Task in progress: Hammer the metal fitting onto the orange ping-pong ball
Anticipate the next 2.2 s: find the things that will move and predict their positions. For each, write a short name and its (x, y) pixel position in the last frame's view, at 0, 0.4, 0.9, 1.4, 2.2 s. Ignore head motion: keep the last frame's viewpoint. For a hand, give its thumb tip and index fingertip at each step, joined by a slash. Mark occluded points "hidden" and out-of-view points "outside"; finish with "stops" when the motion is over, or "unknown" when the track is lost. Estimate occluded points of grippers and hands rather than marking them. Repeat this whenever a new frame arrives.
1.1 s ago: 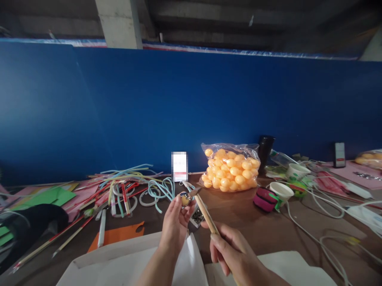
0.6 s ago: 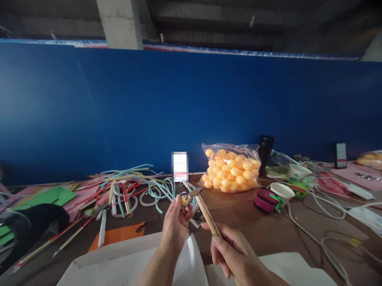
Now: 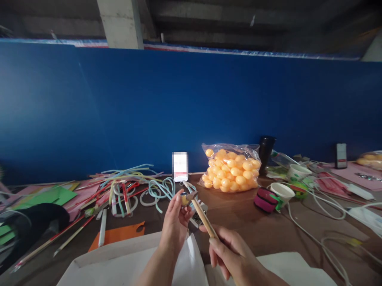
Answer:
small hammer with wooden handle: (206, 222) (208, 215) (206, 219) (206, 220) (213, 213)
left hand: (181, 196)/(182, 190) (181, 197)/(184, 191) (181, 197)/(185, 194) (180, 196)/(185, 198) (178, 195)/(185, 199)
right hand: (210, 236)/(201, 229) (214, 231)/(204, 224) (212, 233)/(202, 226) (211, 233)/(201, 228) (217, 225)/(207, 219)

